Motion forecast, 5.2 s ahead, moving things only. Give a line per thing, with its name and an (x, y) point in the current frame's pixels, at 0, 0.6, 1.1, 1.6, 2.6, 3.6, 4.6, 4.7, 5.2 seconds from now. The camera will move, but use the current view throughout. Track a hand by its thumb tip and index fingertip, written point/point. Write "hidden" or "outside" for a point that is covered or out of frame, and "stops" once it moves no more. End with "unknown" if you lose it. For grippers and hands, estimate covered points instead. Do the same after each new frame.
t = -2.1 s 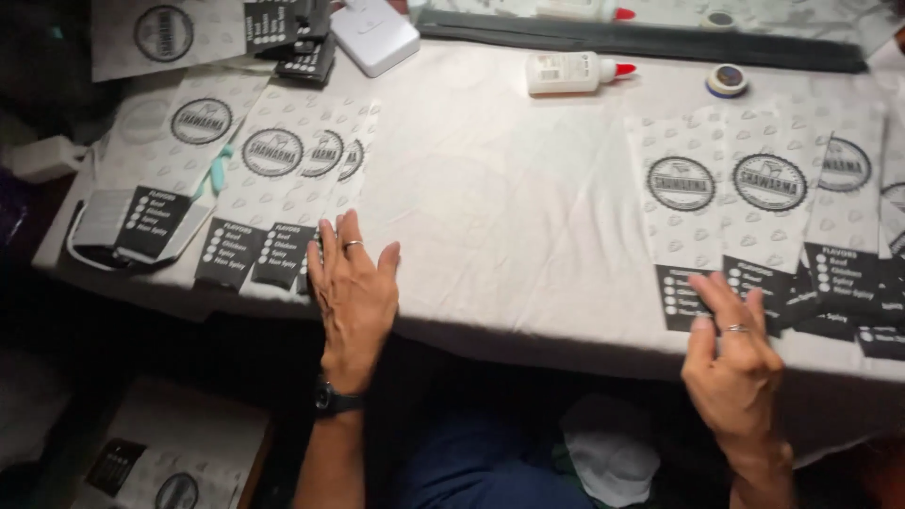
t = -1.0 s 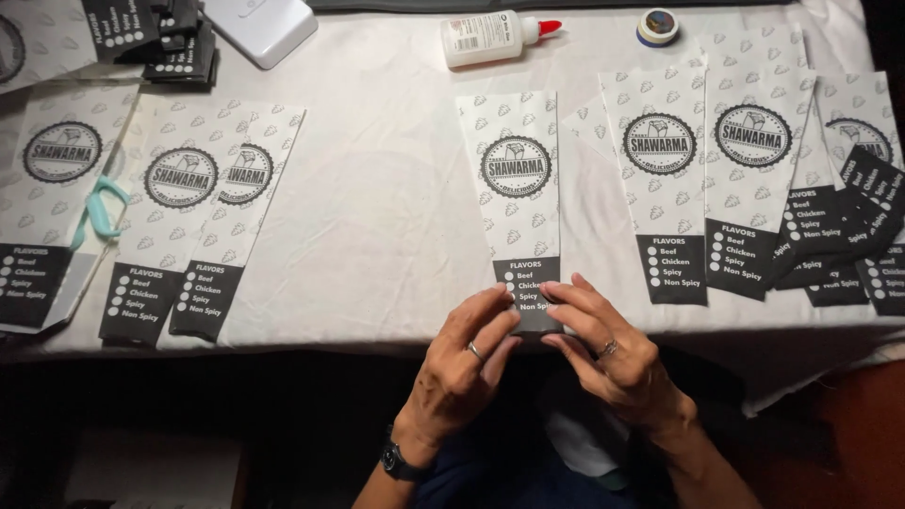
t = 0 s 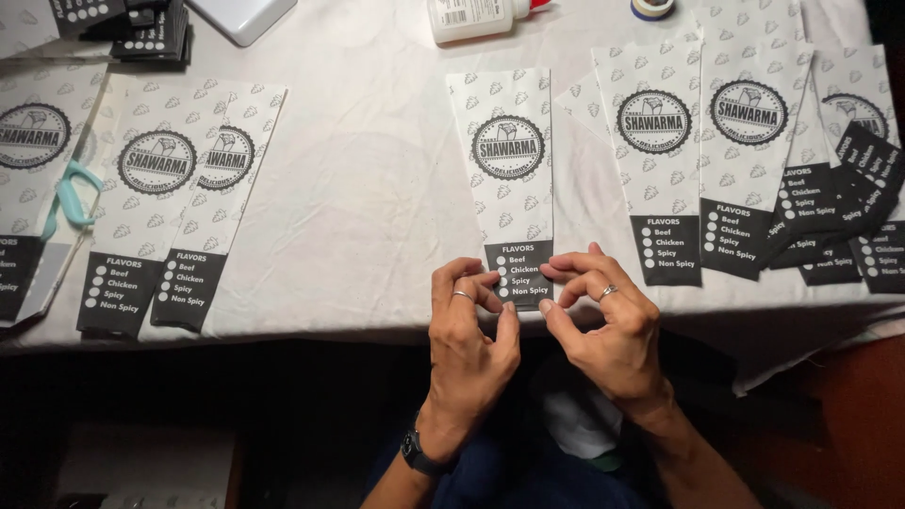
shawarma paper wrapper: (512, 188) (513, 188) (518, 192) (652, 163) stops
shawarma paper wrapper: (216, 199) (216, 199) (216, 199) (227, 192) (520, 198) (522, 186) (519, 191) (523, 188) (570, 177)
shawarma paper wrapper: (144, 204) (144, 204) (144, 204) (144, 204) (144, 204) (144, 204) (144, 204) (144, 204) (389, 187)
left hand: (504, 304)/(495, 312) (505, 296)/(496, 270) (489, 315)/(501, 279) (290, 249)/(221, 218) (468, 328)/(483, 290) (513, 296)/(501, 306) (450, 341)/(458, 274) (312, 280)/(308, 245) (464, 265)/(406, 221)
right hand: (545, 296)/(560, 312) (549, 293)/(555, 289) (560, 295)/(550, 278) (616, 277)/(618, 236) (508, 340)/(512, 304) (545, 296)/(557, 307) (543, 302)/(540, 287) (543, 301)/(533, 290) (630, 282)/(598, 251)

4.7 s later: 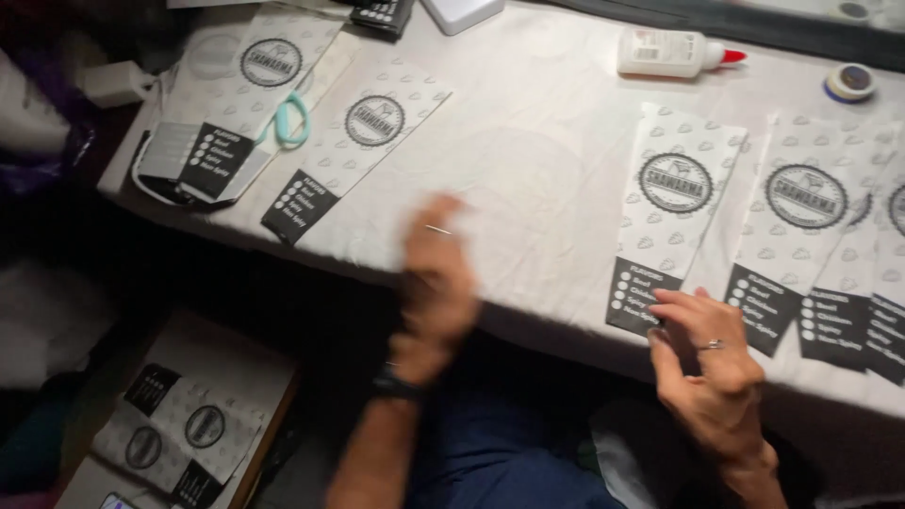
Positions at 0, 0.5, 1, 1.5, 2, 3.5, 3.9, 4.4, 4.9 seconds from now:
shawarma paper wrapper: (663, 221) (709, 226) (731, 224) stops
shawarma paper wrapper: (346, 151) (536, 183) (662, 219) (643, 211) (639, 210) (632, 215) (636, 215) (651, 214) (651, 214)
shawarma paper wrapper: (250, 95) (250, 95) (250, 95) (250, 95) (250, 95) (263, 105) (538, 158) (563, 177) (571, 192)
left hand: (450, 241)/(458, 210) (582, 273)/(542, 218) (580, 329)/(611, 277) (599, 319)/(611, 313) (608, 315)/(597, 318) (237, 182)/(230, 134) (518, 262)/(514, 228) (568, 306)/(552, 246) (538, 306)/(547, 284)
right hand: (657, 328)/(654, 313) (748, 341)/(727, 299) (621, 351)/(643, 319) (635, 336)/(645, 316) (643, 317)/(650, 328) (636, 322)/(635, 305) (648, 326)/(637, 296) (663, 312)/(655, 288) (575, 325)/(575, 294)

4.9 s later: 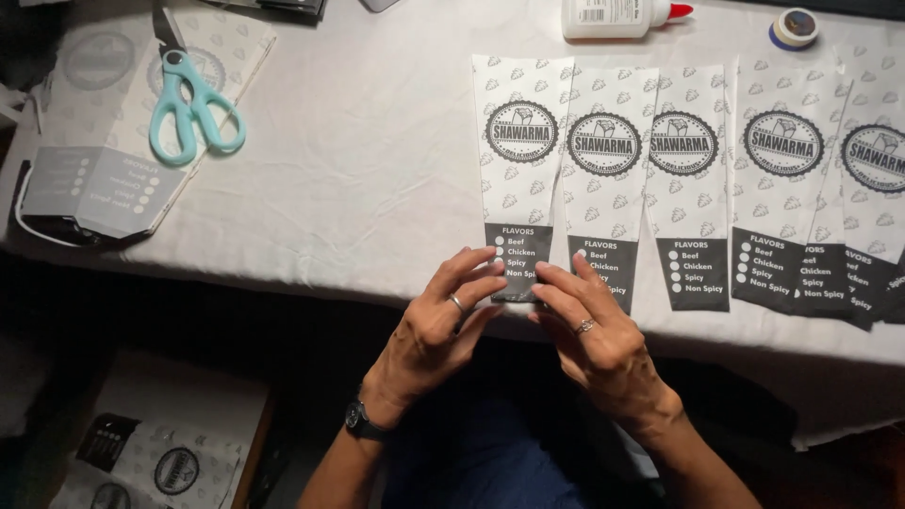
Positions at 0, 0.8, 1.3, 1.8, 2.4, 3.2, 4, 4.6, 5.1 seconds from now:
shawarma paper wrapper: (776, 185) (776, 185) (776, 185) (776, 185) (776, 185) (776, 185) (722, 183) hidden hidden
shawarma paper wrapper: (519, 177) (526, 183) (531, 183) (540, 188) (546, 178) (580, 191) hidden hidden hidden
stack of shawarma paper wrappers: (863, 216) (863, 216) (863, 216) (863, 216) (863, 216) (802, 239) (730, 203) outside (736, 168)
left hand: (499, 304)/(505, 281) (500, 289)/(483, 288) (513, 287)/(485, 257) (484, 282)/(486, 260) (474, 262)/(469, 251) (577, 194)/(526, 140) (669, 166)/(596, 136) (636, 173)/(571, 126) (651, 109)/(590, 135)
right hand: (540, 317)/(537, 287) (529, 294)/(545, 293) (529, 294)/(532, 269) (524, 296)/(540, 278) (788, 283)/(776, 288) outside (814, 206)/(891, 127) outside (819, 160)/(852, 76)

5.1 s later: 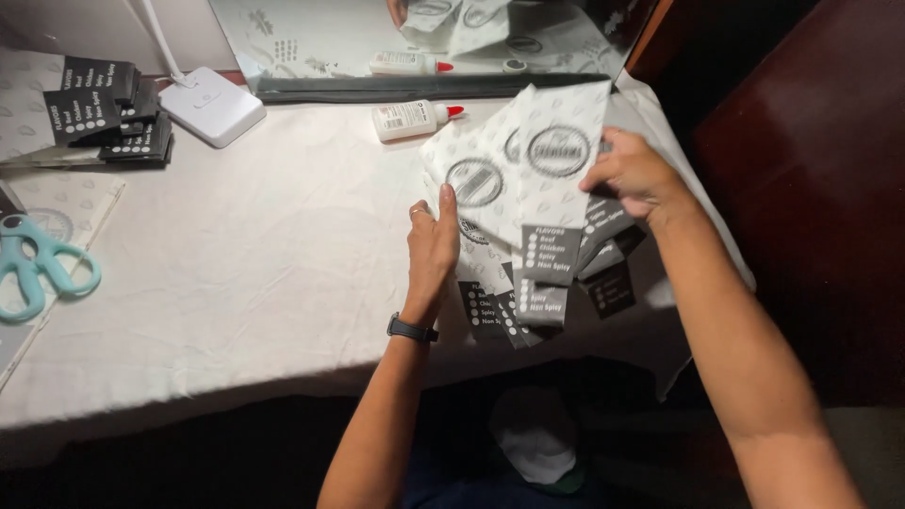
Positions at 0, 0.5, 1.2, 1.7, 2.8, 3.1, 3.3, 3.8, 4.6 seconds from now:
stack of shawarma paper wrappers: (537, 205) (504, 228) (507, 233) (489, 245) (458, 238) (469, 235) (478, 234) (478, 254) (475, 277)
left hand: (444, 180)/(423, 205) (447, 176)/(421, 212) (481, 234)/(421, 218) (509, 212)/(442, 218) (416, 267)/(300, 196) (421, 257)/(354, 182) (444, 263)/(383, 184) (437, 274)/(419, 243) (421, 259)/(384, 206)
right hand: (574, 188)/(573, 134) (521, 215)/(523, 169) (568, 219)/(574, 182) (492, 245)/(511, 226) (530, 237)/(477, 203) (600, 245)/(628, 166) (592, 266)/(630, 188) (566, 281)/(607, 190) (619, 239)/(624, 232)

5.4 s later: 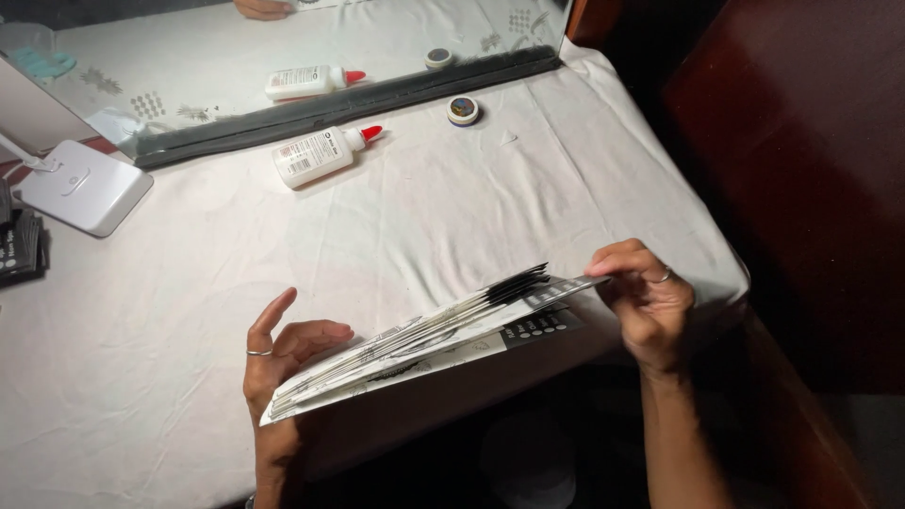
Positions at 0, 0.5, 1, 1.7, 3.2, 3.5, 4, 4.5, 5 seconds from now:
stack of shawarma paper wrappers: (421, 341) (422, 345) (419, 349) (418, 347) (405, 309) (406, 311) (404, 310) (405, 322) (403, 322)
left hand: (336, 352)/(290, 292) (364, 367)/(295, 295) (354, 380)/(294, 296) (343, 381)/(293, 299) (360, 371)/(298, 303) (359, 370)/(301, 307) (358, 369)/(307, 308) (359, 370)/(309, 304) (357, 362)/(314, 308)
right hand: (601, 282)/(595, 276) (607, 276)/(599, 271) (574, 286)/(566, 274) (561, 281)/(557, 279) (576, 261)/(576, 254) (593, 271)/(592, 266) (581, 274)/(585, 266) (568, 278)/(563, 252) (559, 286)/(557, 279)

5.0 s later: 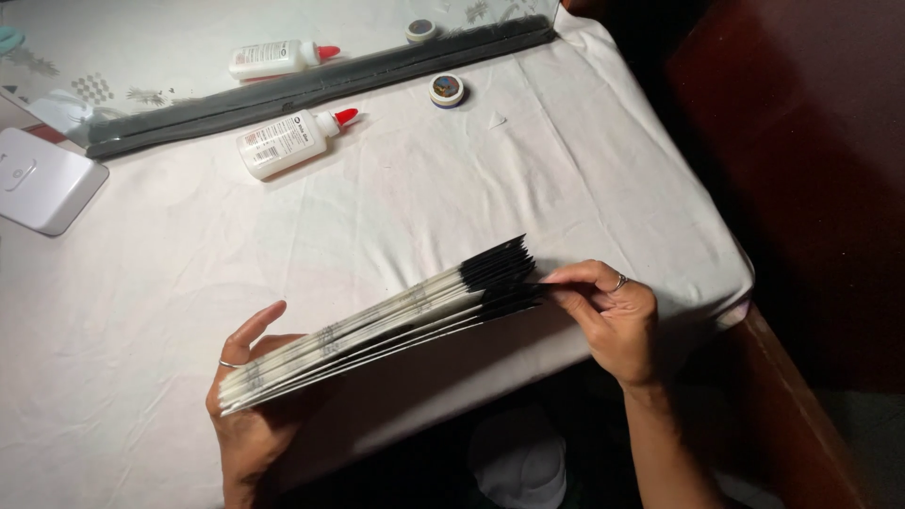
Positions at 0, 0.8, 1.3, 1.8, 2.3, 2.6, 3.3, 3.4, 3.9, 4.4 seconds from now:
stack of shawarma paper wrappers: (383, 329) (379, 338) (381, 345) (381, 354) (383, 368) (382, 375) (391, 376) (391, 375) (391, 380) (388, 381)
left hand: (334, 373)/(285, 316) (337, 389)/(282, 319) (331, 389)/(283, 326) (316, 386)/(299, 334) (298, 385)/(300, 340) (326, 398)/(287, 333) (302, 381)/(288, 331) (307, 382)/(291, 331) (298, 379)/(293, 330) (270, 375)/(286, 329)
right hand: (552, 288)/(550, 280) (563, 302)/(554, 295) (553, 286)/(550, 289) (507, 355)/(550, 241) (513, 325)/(516, 271) (511, 336)/(525, 257) (540, 345)/(542, 274) (565, 338)/(558, 282) (555, 314)/(553, 313) (548, 326)/(555, 316)

